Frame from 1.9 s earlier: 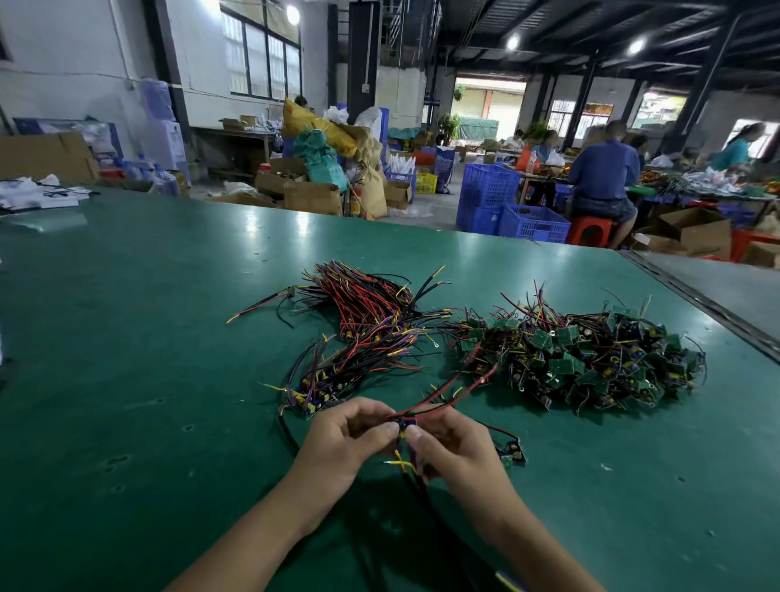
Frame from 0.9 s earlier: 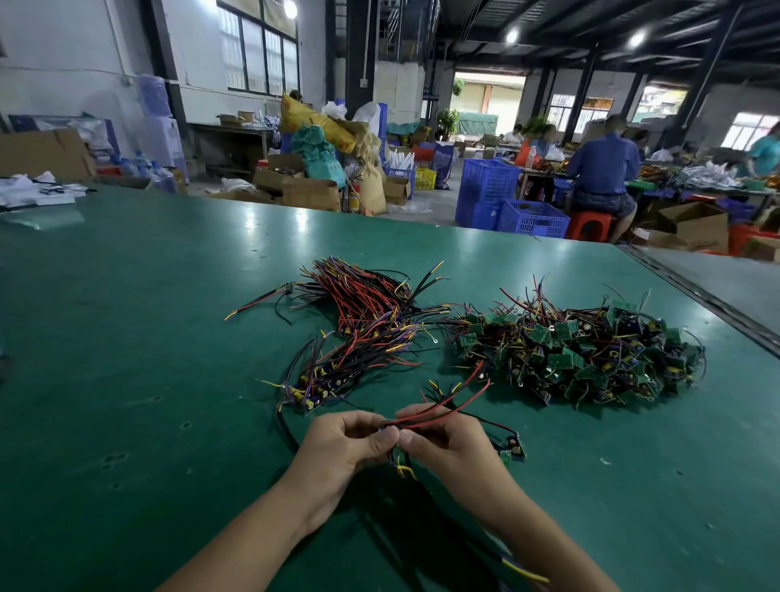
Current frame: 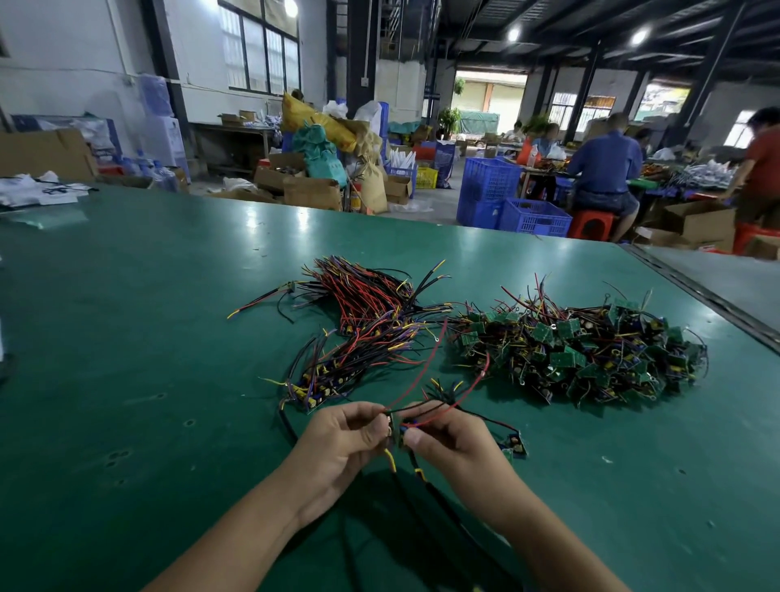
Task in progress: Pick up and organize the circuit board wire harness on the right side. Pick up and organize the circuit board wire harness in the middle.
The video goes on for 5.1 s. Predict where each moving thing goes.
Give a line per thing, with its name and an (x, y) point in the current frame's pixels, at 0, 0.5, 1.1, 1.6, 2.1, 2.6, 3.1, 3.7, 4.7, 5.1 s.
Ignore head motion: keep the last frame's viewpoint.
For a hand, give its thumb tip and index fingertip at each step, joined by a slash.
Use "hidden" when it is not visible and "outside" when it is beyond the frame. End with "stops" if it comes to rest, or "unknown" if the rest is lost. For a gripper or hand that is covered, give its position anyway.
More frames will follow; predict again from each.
wired circuit board harness: (399, 432) (401, 420) (406, 426) (414, 419) (451, 403) (456, 403) hidden hidden hidden hidden
strip of circuit boards with wire bundle: (340, 366) (340, 366) (340, 366) (340, 366) (340, 366) (340, 366) (342, 365) (365, 349) (398, 362) (391, 363)
left hand: (388, 424)/(394, 418) (375, 399)/(374, 403) (415, 437)/(404, 414) (418, 447)/(418, 423) (423, 443)/(419, 407) (320, 395)/(267, 360) (336, 393)/(294, 386) (364, 390)/(314, 367) (352, 386)/(352, 385) (352, 394)/(351, 389)
right hand: (405, 434)/(396, 426) (414, 425)/(421, 415) (411, 403)/(394, 414) (396, 413)/(389, 416) (438, 398)/(439, 393) (444, 414)/(465, 412) (401, 398)/(401, 399) (375, 352)/(340, 355) (371, 367)/(370, 362) (376, 365)/(365, 369)

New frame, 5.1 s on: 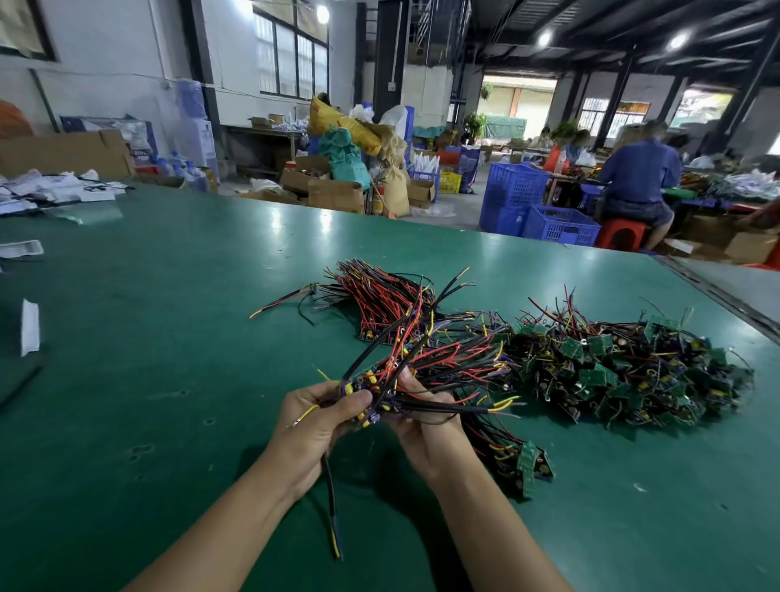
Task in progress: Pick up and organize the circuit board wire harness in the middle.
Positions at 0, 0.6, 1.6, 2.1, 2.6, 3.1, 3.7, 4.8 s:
strip of circuit boards with wire bundle: (417, 378) (430, 384) (370, 393) (379, 383) stops
wired circuit board harness: hidden (330, 386) (340, 372) (352, 375) (384, 400) (403, 422) (435, 410) (389, 430)
left hand: (372, 403)/(370, 398) (330, 384)/(340, 371) (339, 375)/(338, 358) (363, 390)/(355, 359) (416, 417)/(389, 393) (400, 402)/(404, 411) (382, 449)/(422, 428) (395, 406)/(400, 433)
right hand: (397, 375)/(385, 377) (399, 376)/(387, 373) (367, 398)/(363, 404) (390, 401)/(391, 410) (417, 395)/(419, 448) (428, 406)/(437, 451) (447, 404)/(430, 436) (411, 412)/(410, 463)

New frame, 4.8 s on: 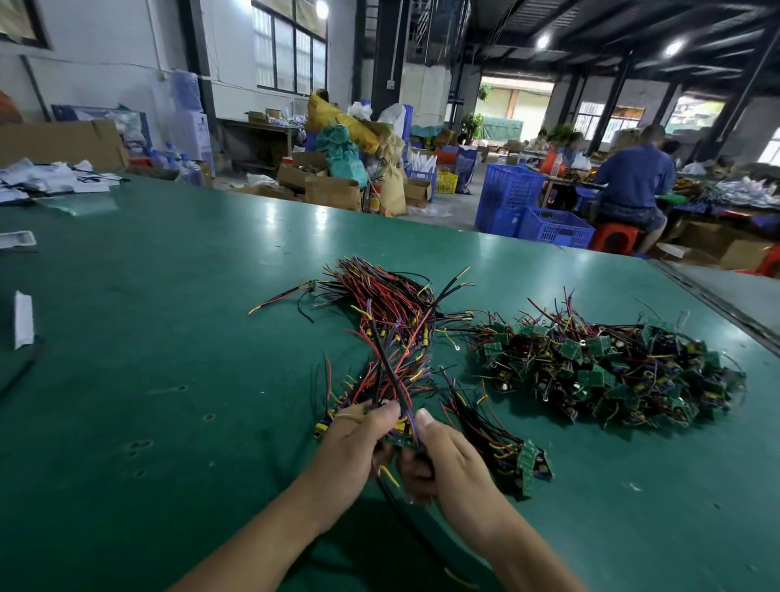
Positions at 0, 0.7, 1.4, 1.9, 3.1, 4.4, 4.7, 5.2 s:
wired circuit board harness: (394, 427) (397, 420) (360, 379) (372, 386) (391, 433) (411, 445) (413, 449) (409, 425)
single wired circuit board: hidden hidden (462, 403) (472, 424) hidden hidden hidden hidden
left hand: (400, 403)/(403, 431) (395, 428)/(411, 398) (357, 394)/(367, 400) (370, 400)/(377, 414) (399, 433)/(394, 443) (421, 407)/(431, 453) (412, 412)/(431, 444) (404, 396)/(404, 440)
right hand: (416, 410)/(414, 461) (418, 419)/(397, 413) (468, 379)/(444, 380) (466, 430)/(485, 413) (407, 449)/(393, 448) (415, 408)/(415, 475) (421, 410)/(419, 463) (433, 397)/(406, 435)

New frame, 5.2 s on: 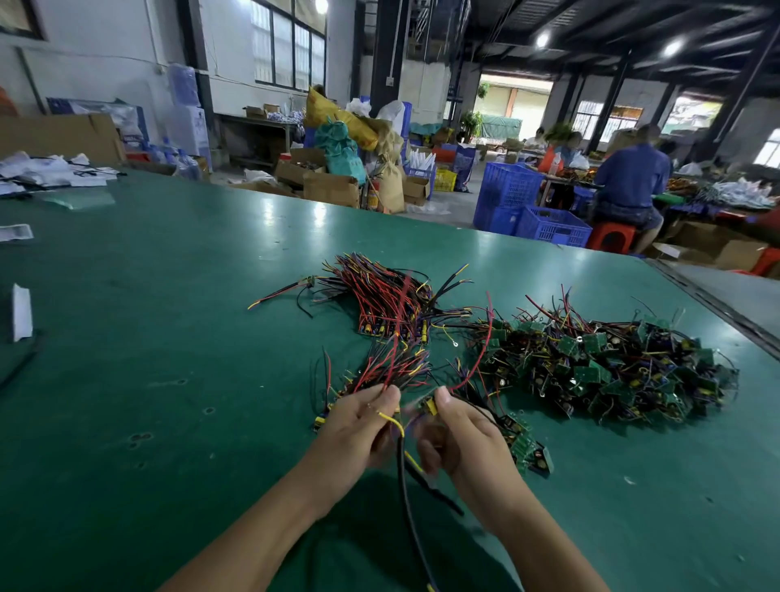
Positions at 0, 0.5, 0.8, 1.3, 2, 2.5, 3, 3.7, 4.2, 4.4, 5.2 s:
wired circuit board harness: (408, 417) (431, 408) (434, 406) (419, 418) (416, 408) (418, 390) (437, 393) (419, 384) (410, 396) (440, 388) (524, 408)
left hand: (403, 389)/(403, 432) (390, 395)/(390, 417) (394, 385)/(394, 425) (398, 407)/(401, 410) (381, 401)/(376, 418) (366, 375)/(364, 355) (356, 367)/(384, 375) (393, 389)/(389, 374) (415, 422)/(395, 363) (425, 410)/(412, 358) (433, 418)/(469, 365)
right hand: (432, 390)/(405, 427) (435, 390)/(422, 425) (436, 388)/(424, 395) (426, 419)/(402, 394) (435, 396)/(426, 393) (443, 414)/(423, 374) (514, 402)/(416, 362) (403, 401)/(401, 426) unknown

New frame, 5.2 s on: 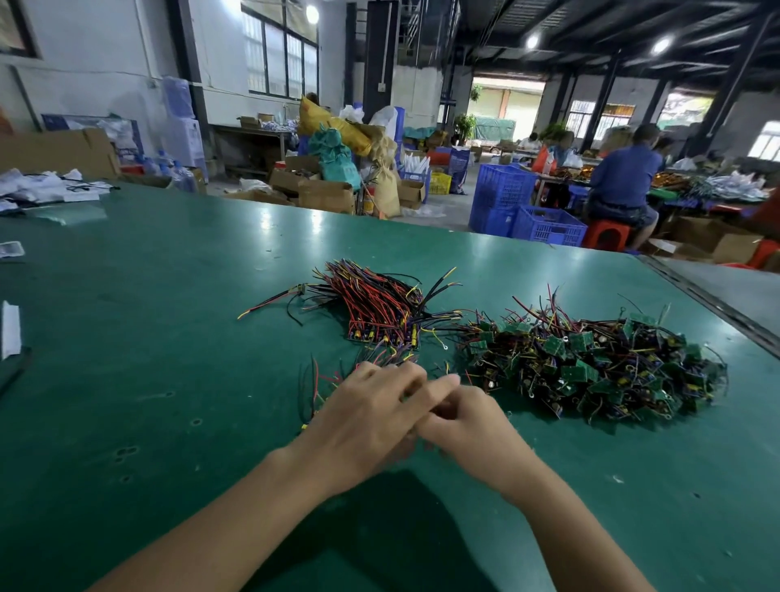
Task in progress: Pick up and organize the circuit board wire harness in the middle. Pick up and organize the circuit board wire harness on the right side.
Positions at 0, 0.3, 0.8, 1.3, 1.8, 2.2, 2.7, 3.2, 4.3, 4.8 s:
strip of circuit boards with wire bundle: (374, 361) (374, 361) (374, 361) (370, 389) (372, 389) (357, 399) (363, 391) (396, 362) (409, 388) (401, 402)
wired circuit board harness: (427, 421) (465, 423) (535, 371) (470, 407) (454, 424) stops
left hand: (416, 424)/(449, 370) (420, 428)/(412, 382) (353, 377)/(338, 353) (361, 398)/(351, 371) (372, 417)/(355, 381) (303, 389)/(293, 395) (329, 400)/(328, 397) (329, 376)/(349, 363) (340, 389)/(344, 397) (346, 421)/(345, 411)
right hand: (418, 424)/(413, 428) (451, 412)/(434, 413) (540, 361)/(530, 354) (470, 409)/(467, 400) (444, 436)/(450, 385) (371, 447)/(382, 466) (354, 446)/(340, 440) (378, 389)/(376, 389) (380, 418)/(379, 402) unknown

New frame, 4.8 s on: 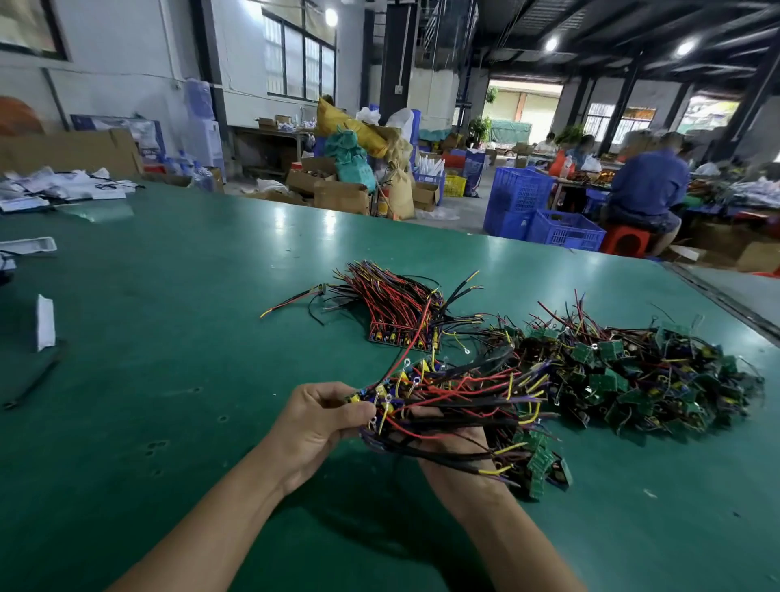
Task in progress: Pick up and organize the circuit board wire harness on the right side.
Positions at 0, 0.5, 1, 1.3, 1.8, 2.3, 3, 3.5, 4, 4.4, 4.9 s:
strip of circuit boards with wire bundle: (433, 405) (432, 402) (446, 361) (435, 349) (349, 404) (344, 435) stops
wired circuit board harness: hidden hidden (344, 386) (272, 367) (287, 361) (345, 372) (374, 391) (375, 385) (388, 389) (385, 395) (385, 403)
left hand: (378, 423)/(373, 412) (380, 424)/(384, 415) (336, 385)/(344, 372) (250, 345)/(273, 338) (278, 347)/(294, 345) (330, 366)/(332, 357) (392, 417)/(369, 359) (371, 390)/(366, 386) (364, 425)/(385, 417) (379, 417)/(355, 395) (375, 396)/(376, 400)

